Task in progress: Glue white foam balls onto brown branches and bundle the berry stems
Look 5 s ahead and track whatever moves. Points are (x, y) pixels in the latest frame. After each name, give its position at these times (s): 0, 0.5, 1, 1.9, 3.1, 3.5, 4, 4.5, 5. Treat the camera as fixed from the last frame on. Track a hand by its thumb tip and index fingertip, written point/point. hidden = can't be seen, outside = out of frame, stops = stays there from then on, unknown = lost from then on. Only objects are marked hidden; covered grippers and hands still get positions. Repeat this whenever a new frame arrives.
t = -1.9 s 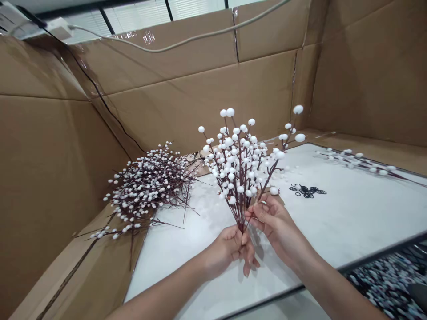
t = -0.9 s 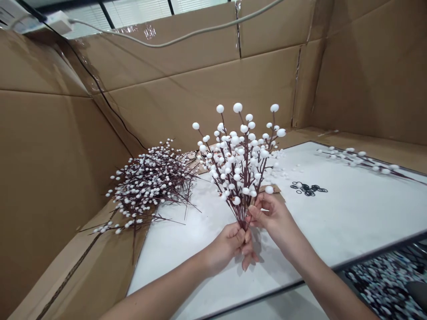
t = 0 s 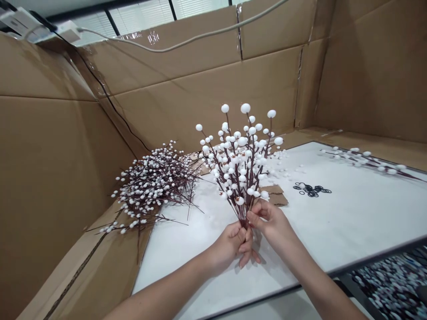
bunch of white berry stems: (240, 167) (233, 170) (225, 171) (216, 171) (224, 171) (224, 173) (232, 172) stops
brown stem with white berries: (381, 164) (381, 164) (381, 164) (381, 164) (384, 163) (378, 126) (285, 155) (263, 151) (259, 152)
left hand: (250, 225)/(247, 241) (250, 225)/(242, 237) (249, 235)/(240, 230) (250, 231)/(237, 232) (251, 226)/(243, 237) (251, 226)/(245, 234) (252, 227)/(247, 241) (254, 227)/(250, 243) (251, 227)/(251, 245)
right hand: (247, 211)/(255, 215) (243, 209)/(246, 212) (252, 232)/(250, 212) (250, 231)/(242, 216) (405, 167)/(406, 168) (368, 171)/(362, 169) (254, 199)/(257, 196) (248, 202)/(251, 199) (249, 206)/(248, 202)

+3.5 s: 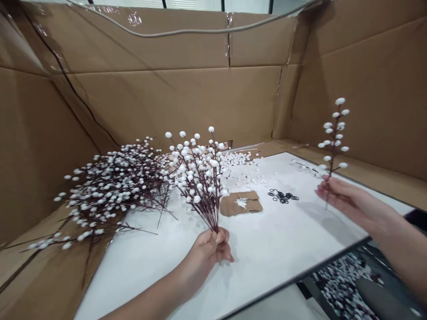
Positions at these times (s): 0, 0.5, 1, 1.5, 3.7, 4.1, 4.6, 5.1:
bunch of white berry stems: (202, 178) (210, 177) (210, 178) (209, 178) (202, 178) (210, 178) (213, 177) (214, 178)
brown stem with white berries: (334, 145) (262, 165) (241, 160) (237, 160) hidden hidden hidden hidden
brown stem with white berries: (311, 170) (311, 170) (311, 170) (311, 170) (352, 146) (265, 152) (245, 155) (249, 154)
left hand: (225, 235)/(218, 244) (226, 236)/(220, 252) (227, 237)/(223, 253) (224, 238)/(223, 256) (220, 229)/(222, 246) (220, 235)/(224, 251) (223, 241)/(226, 253) (220, 241)/(226, 254)
right hand: (326, 182)/(321, 181) (229, 207)/(233, 203) (224, 210)/(227, 207) (224, 215)/(224, 210) (336, 174)/(341, 179) (239, 202)/(243, 200) (229, 210)/(233, 213) (232, 208)/(236, 209)

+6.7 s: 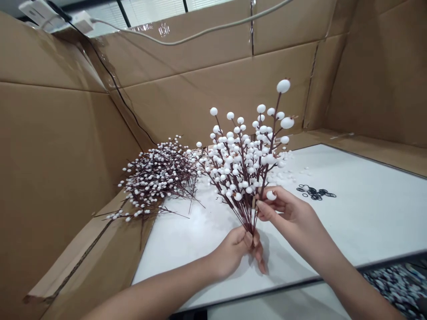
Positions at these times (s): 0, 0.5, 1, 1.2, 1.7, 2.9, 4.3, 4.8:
bunch of white berry stems: (240, 170) (243, 170) (242, 172) (239, 170) (236, 170) (239, 174) (236, 159) (240, 159)
brown stem with white berries: (272, 147) (283, 152) (270, 154) (269, 152) (249, 156) hidden hidden hidden
left hand: (255, 235)/(256, 245) (255, 233)/(256, 245) (256, 235)/(256, 246) (256, 237)/(255, 247) (257, 237)/(258, 250) (257, 233)/(252, 242) (234, 247)/(257, 270) (242, 251)/(265, 274)
right hand: (259, 203)/(263, 207) (263, 204)/(266, 204) (260, 210)/(261, 211) (260, 209)/(262, 213) (258, 212)/(252, 210) (232, 214)/(241, 225) (226, 224)/(241, 233) (231, 225)/(250, 232)

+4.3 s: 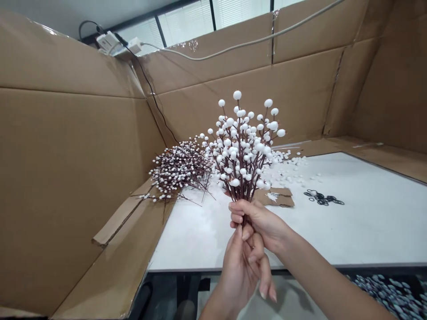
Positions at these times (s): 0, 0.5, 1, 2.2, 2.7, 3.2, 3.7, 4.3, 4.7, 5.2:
bunch of white berry stems: (243, 158) (247, 158) (226, 164) (197, 172) (193, 173) (206, 169) (222, 155) (257, 146) (266, 145) (232, 147)
left hand: (236, 226)/(251, 242) (241, 228)/(257, 247) (243, 216)/(242, 202) (247, 194)/(250, 209) (249, 198)/(248, 201) (254, 197)/(247, 190) (259, 190)/(250, 189) (230, 201)/(235, 206) (221, 196)/(228, 194) (235, 189)/(244, 192)
right hand: (230, 205)/(241, 213) (234, 207)/(248, 214) (230, 222)/(229, 214) (240, 222)/(250, 188) (241, 222)/(249, 187) (243, 218)/(243, 197) (244, 217)/(244, 223) (246, 195)/(237, 202) (246, 197)/(235, 203) (239, 202)/(233, 193)

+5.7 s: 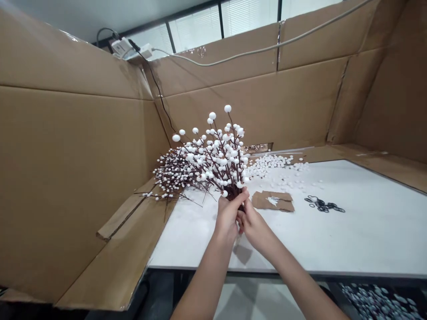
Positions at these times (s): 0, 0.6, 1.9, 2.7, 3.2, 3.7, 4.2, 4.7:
bunch of white berry stems: (219, 160) (215, 164) (216, 161) (212, 157) (203, 157) (197, 158) stops
left hand: (248, 191)/(244, 191) (251, 193)/(245, 197) (249, 199)/(248, 197) (244, 197)/(254, 207) (239, 195)/(254, 204) (238, 196)/(251, 200) (235, 195)/(242, 203) (234, 192)/(240, 205)
right hand: (238, 213)/(235, 195) (244, 222)/(235, 211) (248, 214)/(238, 207) (249, 209)/(238, 214) (255, 217)/(250, 210) (252, 214)/(247, 219) (252, 215)/(248, 224) (252, 216)/(244, 218)

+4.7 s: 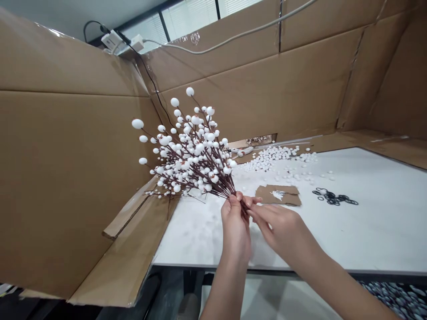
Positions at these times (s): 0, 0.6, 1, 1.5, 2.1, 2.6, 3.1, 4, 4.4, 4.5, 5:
bunch of white berry stems: (195, 156) (197, 161) (196, 161) (187, 169) (191, 164) (190, 165) (188, 170) (187, 172) (188, 172) (187, 172) (182, 165)
left hand: (235, 188)/(242, 201) (229, 188)/(239, 198) (231, 192)/(240, 202) (231, 195)/(241, 201) (230, 197)/(242, 202) (227, 195)/(237, 204) (222, 194)/(231, 202) (220, 195)/(228, 202) (223, 199)/(231, 208) stops
right hand: (256, 213)/(247, 215) (254, 215)/(251, 211) (250, 209)/(249, 212) (251, 212)/(242, 210) (245, 211)/(249, 221) (245, 213)/(252, 226) (242, 223)/(248, 222) (243, 222)/(240, 216) (249, 216)/(240, 216) (250, 215)/(240, 218) (250, 212)/(242, 223)

